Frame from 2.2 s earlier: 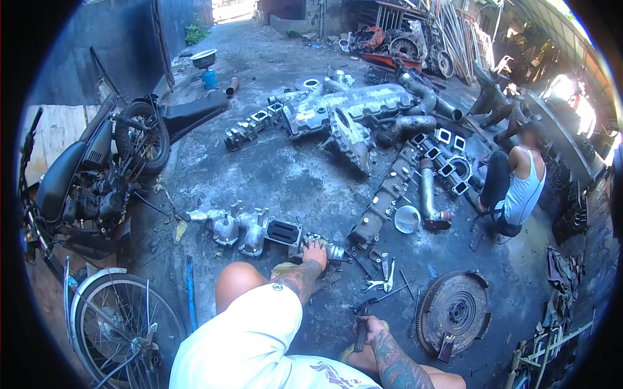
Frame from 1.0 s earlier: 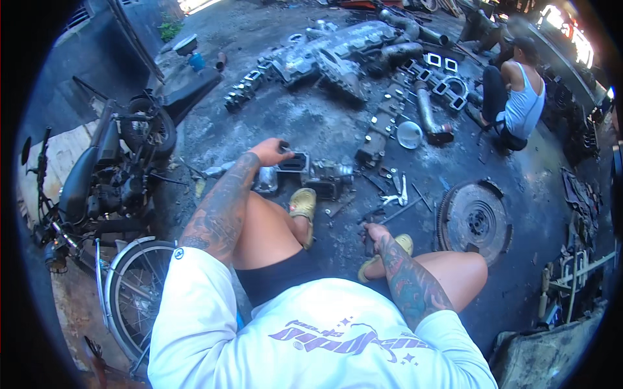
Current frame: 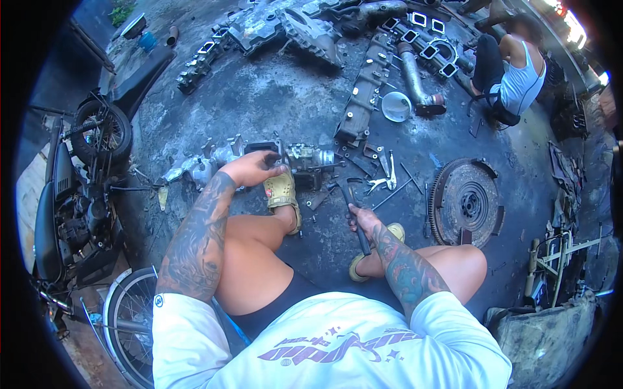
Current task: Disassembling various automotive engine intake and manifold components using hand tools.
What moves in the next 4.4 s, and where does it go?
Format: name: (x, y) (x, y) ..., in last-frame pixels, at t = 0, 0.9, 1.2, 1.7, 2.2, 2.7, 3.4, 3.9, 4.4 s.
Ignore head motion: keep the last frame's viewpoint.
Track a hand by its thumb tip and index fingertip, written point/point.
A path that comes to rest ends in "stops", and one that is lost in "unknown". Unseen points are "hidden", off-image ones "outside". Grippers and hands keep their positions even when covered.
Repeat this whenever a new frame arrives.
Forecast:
claw hammer with black handle: (356, 214) (348, 198) (353, 209) (359, 212) hidden hidden (358, 197) (367, 202) (365, 205)
small steel wrench: (340, 163) (340, 163) (340, 163) (340, 163) (325, 159) (319, 166) (301, 140) hidden hidden
left hand: (286, 172)/(275, 155) (279, 167)/(267, 157) (281, 161)/(269, 150) (277, 157)/(269, 152) (293, 145)/(279, 138) (274, 172)/(283, 151) (306, 164)/(301, 140) (306, 166)/(304, 142) (308, 164)/(292, 137)
right hand: (349, 204)/(349, 210) (346, 194)/(344, 198) (351, 193)/(347, 195) (353, 209)/(354, 212) (338, 154)/(335, 161) (332, 163)/(334, 166) (306, 147)/(307, 144) (365, 214)/(377, 201) (361, 206)/(365, 210)

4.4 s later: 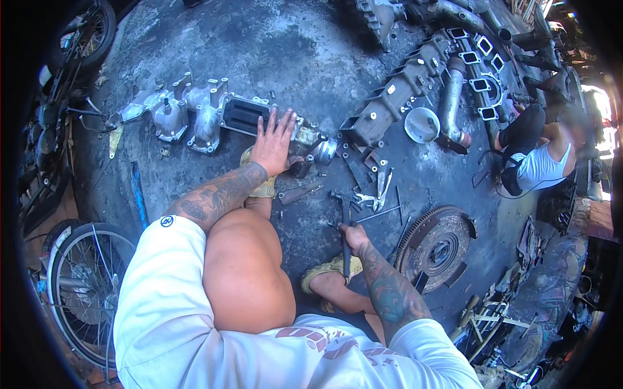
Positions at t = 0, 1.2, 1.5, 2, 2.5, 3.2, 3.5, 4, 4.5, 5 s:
claw hammer with black handle: (346, 229) (343, 220) (326, 199) (349, 213) (333, 198) (329, 195) (320, 185) (306, 186) (346, 195) (352, 244)
right hand: (340, 223)/(341, 227) (353, 202)/(349, 204) (335, 186)/(329, 192) (366, 193)/(359, 195) (335, 179)/(332, 185) (321, 195)/(324, 196) (304, 194)/(309, 193) (305, 185)/(311, 187) (336, 199)/(342, 196) (345, 240)/(346, 245)

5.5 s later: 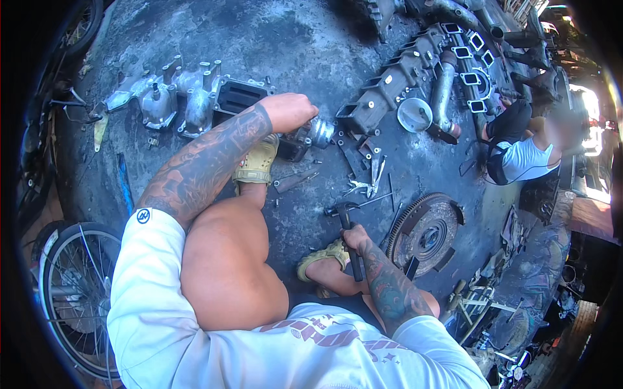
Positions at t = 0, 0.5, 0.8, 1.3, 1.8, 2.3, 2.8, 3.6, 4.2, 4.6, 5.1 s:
claw hammer with black handle: (349, 231) (343, 220) (314, 204) (316, 180) (364, 221) (346, 242) (299, 181) (367, 186) (373, 209) (323, 244) (320, 253)
left hand: (302, 119)/(304, 118) (303, 114)/(306, 113) (303, 114)/(305, 112) (293, 122)/(303, 87) (224, 115)/(211, 82) (270, 150)/(262, 53) (228, 35)/(205, 9) (152, 54)/(140, 44) (221, 90)/(208, 55) (250, 186)/(259, 141) (259, 158)/(249, 143)
right hand: (343, 228)/(348, 228) (344, 232)/(350, 220) (336, 214)/(332, 199) (325, 195)/(327, 178) (376, 200)/(369, 201) (362, 215)/(349, 220) (323, 164)/(315, 170) (378, 173)/(366, 172) (377, 184)/(372, 184) (330, 222)/(326, 224) (331, 233)/(325, 235)

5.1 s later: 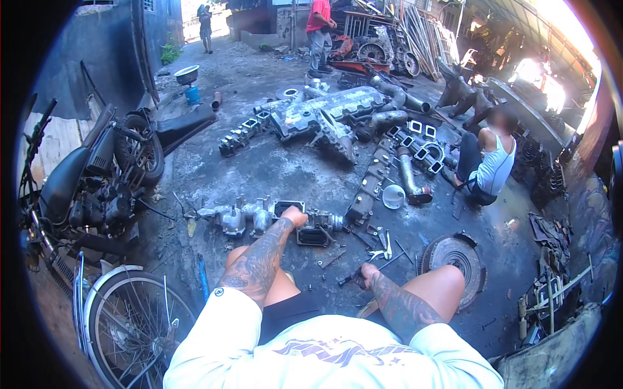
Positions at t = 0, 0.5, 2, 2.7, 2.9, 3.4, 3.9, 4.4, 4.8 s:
claw hammer with black handle: (354, 275) (353, 263) (313, 261) stops
small steel wrench: hidden hidden hidden hidden hidden (301, 185) (309, 187) (310, 189) (312, 192)
left hand: (305, 216)/(298, 215) (299, 207)/(298, 208) (321, 205)/(313, 198) (316, 203)/(309, 198) (313, 204)/(306, 196) (295, 198)/(294, 198) (304, 199)/(303, 199) (306, 200)/(306, 201) (305, 202)/(306, 204)
right hand: (358, 266)/(355, 267) (361, 253)/(364, 244) (326, 245)/(327, 246) (342, 228)/(338, 223) (331, 212)/(325, 207) (333, 222)/(330, 228) (328, 230)/(327, 231) stops

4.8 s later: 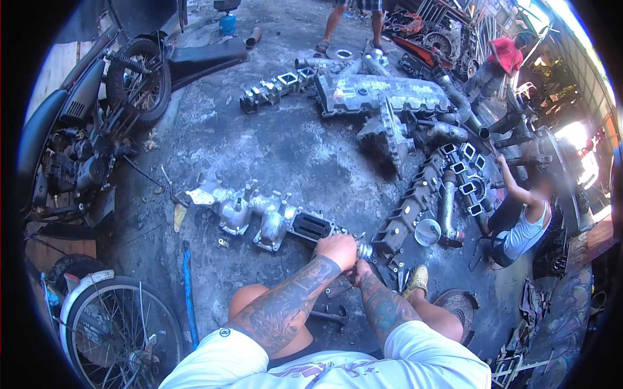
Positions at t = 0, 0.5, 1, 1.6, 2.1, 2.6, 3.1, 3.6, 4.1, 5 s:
small steel wrench: (359, 237) (363, 238) (367, 239) (366, 239) (367, 239) (366, 241) (367, 239) (360, 233) (354, 225) (357, 227)
right hand: (355, 257)/(348, 259) (351, 255)/(346, 256) (351, 254)/(345, 256) (349, 255)/(343, 257) (353, 255)/(347, 256) (352, 254)/(344, 253) (351, 252)/(341, 250) (351, 255)/(345, 253) (352, 253)/(344, 257) (342, 250)/(333, 249)

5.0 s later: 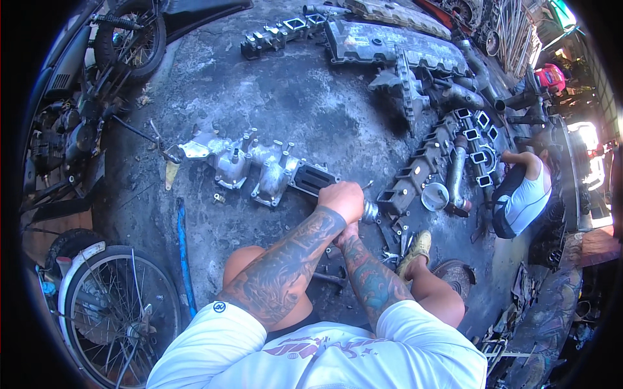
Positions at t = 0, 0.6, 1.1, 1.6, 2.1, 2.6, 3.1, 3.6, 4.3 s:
small steel wrench: (367, 187) (369, 188) (366, 189) (353, 177) (340, 165) (345, 161) (349, 163) (352, 165) (357, 168)
left hand: (354, 206)/(350, 199) (356, 206)/(353, 201) (354, 206)/(349, 201) (349, 197)/(342, 194) (337, 173)/(331, 178) (340, 170)/(336, 172) (342, 171)/(337, 173) (346, 174)/(340, 175) (350, 176)/(345, 177)

